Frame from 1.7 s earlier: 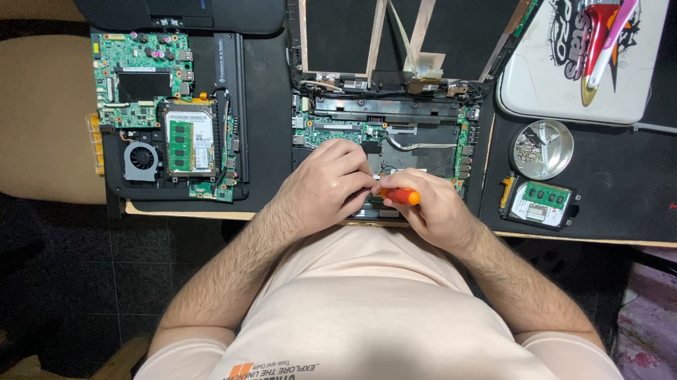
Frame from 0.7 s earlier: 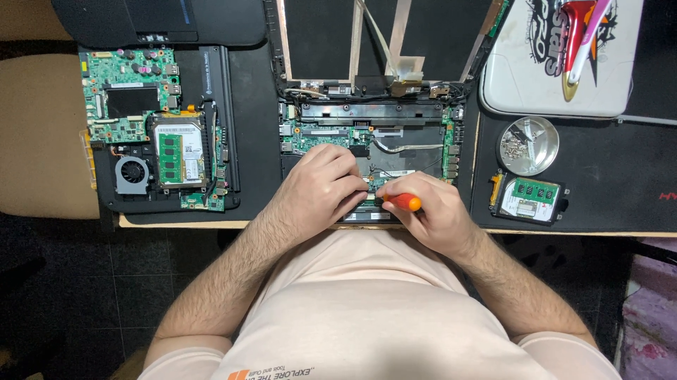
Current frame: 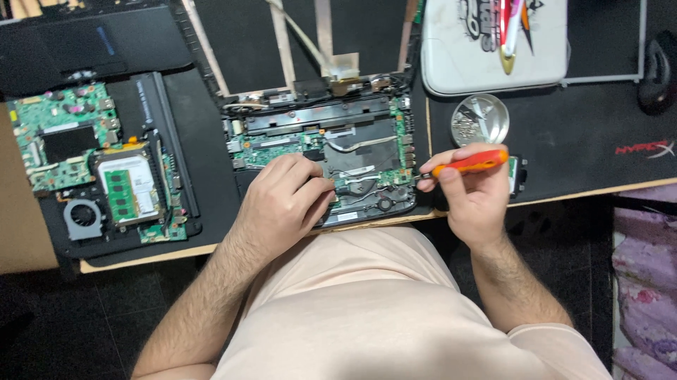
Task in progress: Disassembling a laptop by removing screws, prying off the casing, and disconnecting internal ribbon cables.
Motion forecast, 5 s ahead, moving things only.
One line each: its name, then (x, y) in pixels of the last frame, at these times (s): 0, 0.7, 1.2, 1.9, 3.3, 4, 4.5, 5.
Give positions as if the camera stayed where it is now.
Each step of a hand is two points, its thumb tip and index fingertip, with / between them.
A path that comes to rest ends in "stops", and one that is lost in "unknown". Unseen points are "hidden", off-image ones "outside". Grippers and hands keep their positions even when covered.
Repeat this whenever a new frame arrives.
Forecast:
red and orange screwdriver: (465, 166) (427, 177) (421, 177) (427, 175) (381, 183) (385, 183) (386, 188) (398, 182)
left hand: (330, 186)/(327, 187) (364, 175)/(359, 174) (367, 174)/(363, 174) (373, 171)/(364, 173) (340, 197)/(339, 191) (341, 198)/(339, 190) (339, 196)/(333, 193) (339, 197)/(334, 193)
right hand: (444, 169)/(458, 157) (400, 176)/(419, 168) (395, 174)/(414, 169) (399, 175)/(420, 168) (358, 182)/(365, 180) (360, 181)/(369, 182) (360, 188)/(369, 186) (369, 184)/(391, 192)

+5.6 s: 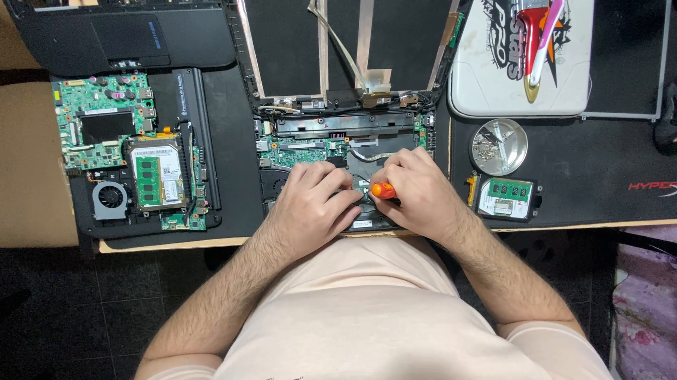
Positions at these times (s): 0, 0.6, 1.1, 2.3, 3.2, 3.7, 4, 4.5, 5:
red and orange screwdriver: (383, 190) (377, 191) (379, 190) (399, 189) (530, 170) (481, 197) (478, 200) (459, 214) (449, 231)
left hand: (359, 201)/(354, 198) (359, 201)/(353, 198) (359, 202)/(355, 198) (361, 204)/(356, 198) (363, 199)/(356, 196) (355, 177)/(358, 178) (381, 190)/(379, 190) (396, 190)/(397, 187) (400, 190)/(398, 185)
right hand: (370, 196)/(378, 185) (371, 196)/(379, 184) (374, 194)/(379, 184) (392, 190)/(399, 186) (515, 165)/(508, 177) (462, 189)/(463, 191) (450, 194)/(460, 196) (427, 201)/(439, 205) (421, 212)/(426, 215)

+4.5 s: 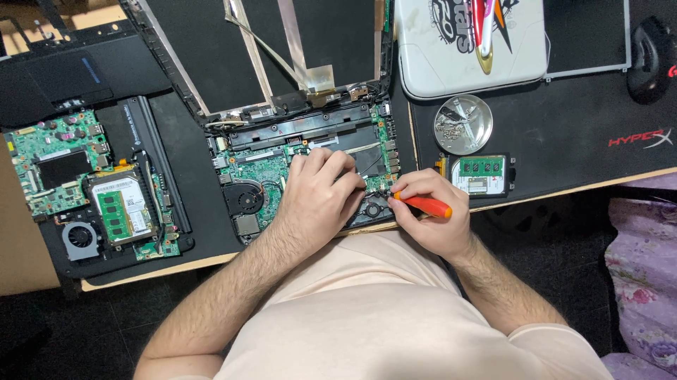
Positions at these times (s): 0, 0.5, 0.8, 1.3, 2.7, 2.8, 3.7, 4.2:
red and orange screwdriver: (423, 204) (416, 222) (411, 230) (409, 233) (432, 184) (433, 185) (430, 186) (428, 190)
left hand: (360, 188)/(359, 185) (364, 186)/(361, 183) (369, 181)/(361, 181) (371, 177)/(361, 182) (372, 189)/(371, 184) (372, 188)/(372, 186) (369, 182)/(371, 186) (374, 179)/(371, 185)
right hand: (390, 195)/(402, 197) (387, 206)/(391, 209) (383, 210)/(390, 215) (382, 209)/(388, 217) (403, 190)/(443, 169) (402, 188)/(443, 171) (397, 186)/(438, 175) (399, 189)/(437, 180)

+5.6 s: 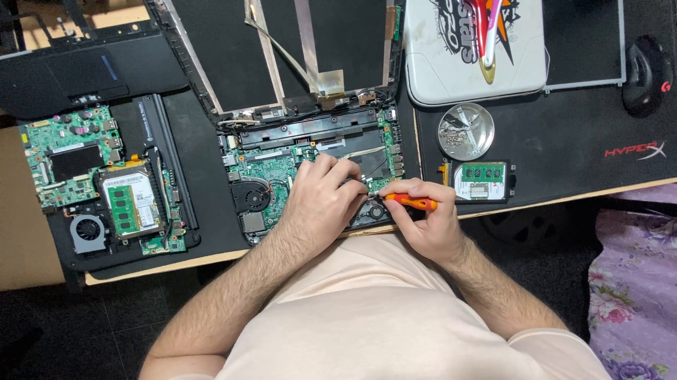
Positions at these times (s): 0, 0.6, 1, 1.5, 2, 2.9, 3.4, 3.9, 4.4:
red and orange screwdriver: (410, 202) (393, 200) (383, 200) (385, 206) (392, 199) (389, 192) (394, 184) (400, 187) (399, 192)
right hand: (384, 199)/(409, 187) (381, 200)/(389, 194) (380, 209)/(388, 191) (383, 216)/(378, 189) (387, 204)/(393, 193) (398, 190)/(386, 187) (400, 188)/(382, 167) (408, 191)/(391, 173) (409, 197)/(389, 179)

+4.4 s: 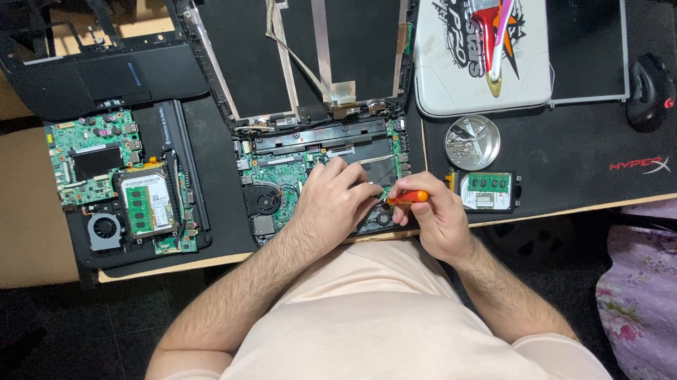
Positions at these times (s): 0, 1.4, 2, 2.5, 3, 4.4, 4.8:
red and orange screwdriver: (408, 197) (406, 208) (408, 197) (422, 189) (417, 182) (402, 201) (404, 200)
right hand: (419, 203)/(399, 185) (408, 214)/(407, 197) (426, 193)/(403, 171) (430, 189)/(425, 177) (422, 178)/(420, 170) (406, 207)/(396, 196) (420, 198)/(395, 192)

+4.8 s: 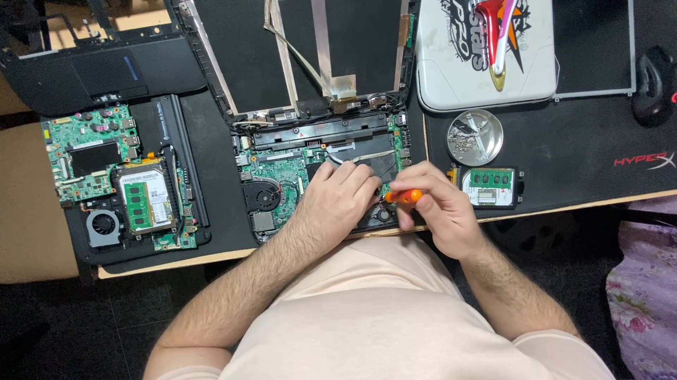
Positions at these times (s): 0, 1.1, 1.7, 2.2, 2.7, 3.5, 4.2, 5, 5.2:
red and orange screwdriver: (405, 196) (476, 176) (549, 138) (432, 101) (416, 102) (416, 102) (417, 102) (416, 103) (415, 95)
right hand: (422, 195)/(396, 188) (514, 177)/(490, 158) (531, 129)/(532, 132) (416, 109)/(445, 73) (405, 109)/(426, 80) (420, 92)/(434, 86) (437, 86)/(430, 72) (427, 90)/(426, 79) (442, 81)/(416, 73)

